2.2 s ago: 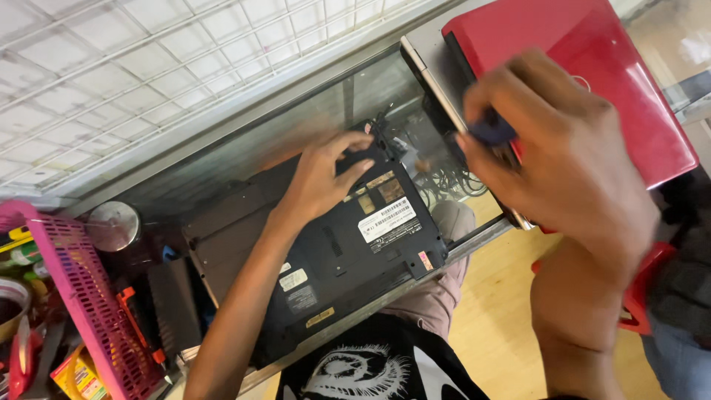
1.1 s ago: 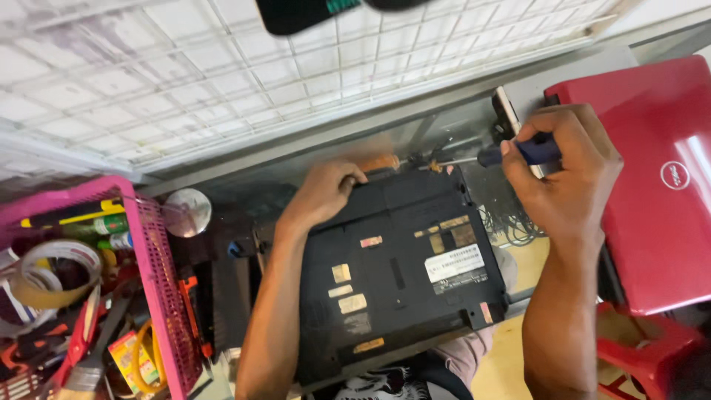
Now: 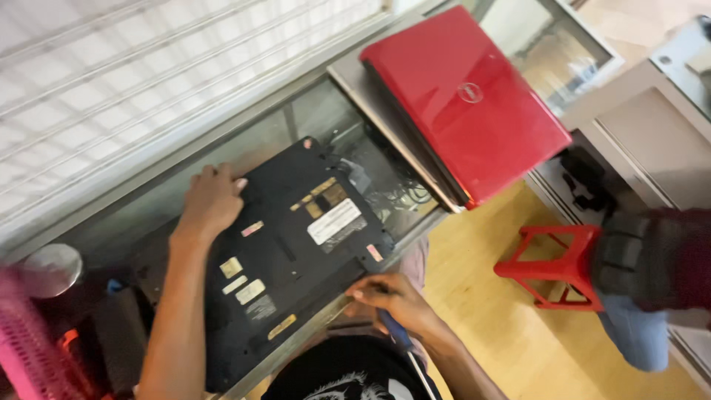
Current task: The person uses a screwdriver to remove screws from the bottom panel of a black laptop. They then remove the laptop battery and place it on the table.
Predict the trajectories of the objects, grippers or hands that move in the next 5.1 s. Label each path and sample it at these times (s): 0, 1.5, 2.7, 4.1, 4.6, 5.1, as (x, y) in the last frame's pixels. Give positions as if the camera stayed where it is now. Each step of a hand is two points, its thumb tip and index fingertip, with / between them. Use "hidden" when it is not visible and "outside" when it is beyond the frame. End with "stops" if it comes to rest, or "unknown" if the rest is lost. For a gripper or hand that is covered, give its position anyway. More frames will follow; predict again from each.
black laptop: (272, 261) (300, 238) (274, 241) (283, 225) (274, 243) (258, 256)
blue-handled screwdriver: (409, 351) (401, 214) (296, 201) (440, 304) (431, 285) (415, 286)
left hand: (240, 183)/(232, 178) (231, 238)/(210, 243) (281, 345)/(272, 327) (193, 354)/(194, 330) outside/(205, 399) (350, 365)/(346, 319)
right hand: (352, 294)/(348, 297) (343, 177)/(345, 181) (235, 194)/(228, 159) (402, 265)/(401, 227) (400, 237)/(393, 215) (437, 213)/(426, 207)

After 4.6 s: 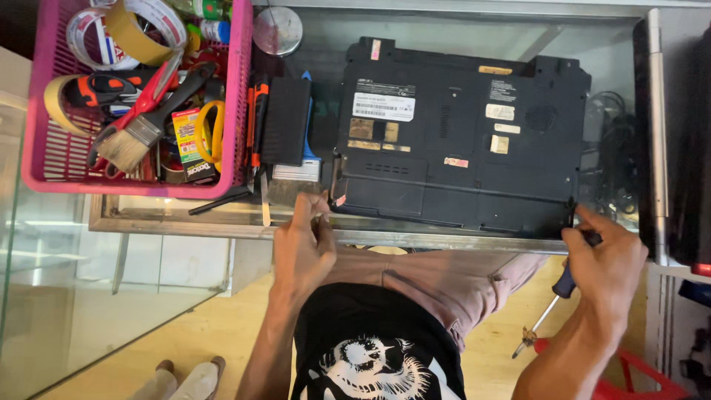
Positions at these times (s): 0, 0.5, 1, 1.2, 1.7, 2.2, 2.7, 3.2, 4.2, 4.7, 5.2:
blue-handled screwdriver: (555, 298) (581, 285) (701, 284) (704, 271) (694, 262) (683, 230) (668, 207) (635, 210) (369, 219) (332, 171) (362, 169)
left hand: (320, 224)/(321, 212) (460, 293)/(471, 255) (477, 262)/(491, 246) (425, 248)/(444, 231) (425, 251)/(448, 242) (427, 250)/(450, 244) (434, 249)/(452, 244) (428, 234)/(442, 195) (227, 214)/(217, 198) (288, 196)/(267, 183) (289, 153)/(270, 130)
right hand: (571, 232)/(578, 208) (709, 239)/(691, 224) outside outside outside (671, 221)/outside outside/(682, 190) (674, 220)/(672, 212) (374, 244)/(372, 242) (332, 191)/(341, 192) (362, 190)/(367, 194)

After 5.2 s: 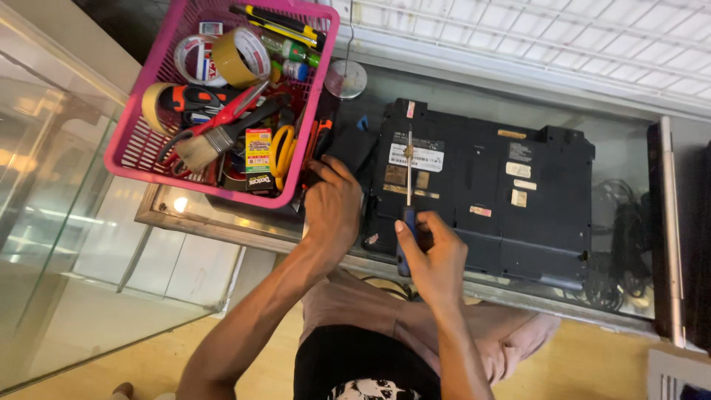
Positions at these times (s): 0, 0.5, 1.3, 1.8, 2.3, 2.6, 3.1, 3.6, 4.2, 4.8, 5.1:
blue-handled screwdriver: (409, 206) (398, 199) (334, 163) (324, 165) stops
dark gray screwdriver bit case: (350, 150) (340, 159) (296, 234) (427, 240) (447, 251) (454, 253) (467, 264) (415, 277) (418, 288) stops
slim black precision screwdriver handle: hidden hidden (297, 289) (349, 275) (399, 262) (415, 262) (423, 277) hidden hidden hidden hidden
left hand: (337, 182)/(325, 159) (326, 198)/(318, 179) (285, 279)/(271, 253) (407, 279)/(383, 228) (436, 253)/(436, 262) (447, 277)/(451, 250) (453, 296)/(460, 262) (411, 277)/(414, 259) (416, 298)/(416, 273) stops
right hand: (403, 225)/(406, 229) (394, 212)/(398, 221) (329, 172)/(347, 166) (451, 223)/(453, 204) (475, 219)/(472, 204) (483, 215)/(476, 236) (501, 218)/(507, 251) (439, 216)/(445, 242) (459, 238)/(454, 227) (455, 236)/(444, 226) (442, 233)/(440, 225)

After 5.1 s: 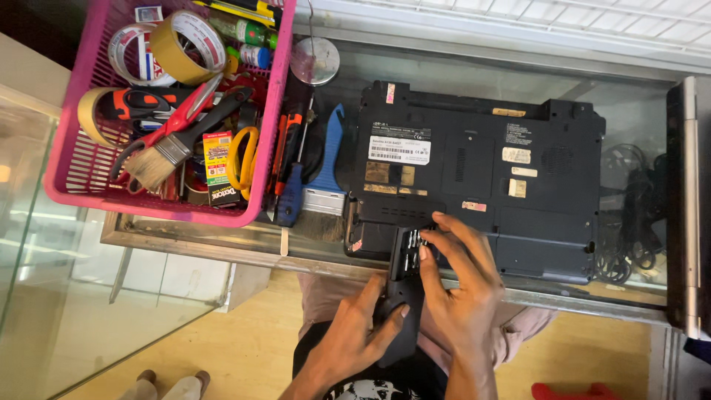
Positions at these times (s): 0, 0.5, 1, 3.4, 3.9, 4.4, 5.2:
dark gray screwdriver bit case: (404, 294) (401, 298) (357, 287) (622, 236) (615, 233) stops
left hand: (407, 310)/(400, 285) (405, 308)/(398, 286) (357, 278)/(364, 284) unknown
right hand: (426, 246)/(422, 235) (423, 237)/(429, 242) (447, 271)/(435, 266) (645, 234)/(651, 244) (644, 232)/(647, 241) (668, 261)/(657, 247) (466, 316)/(483, 293)

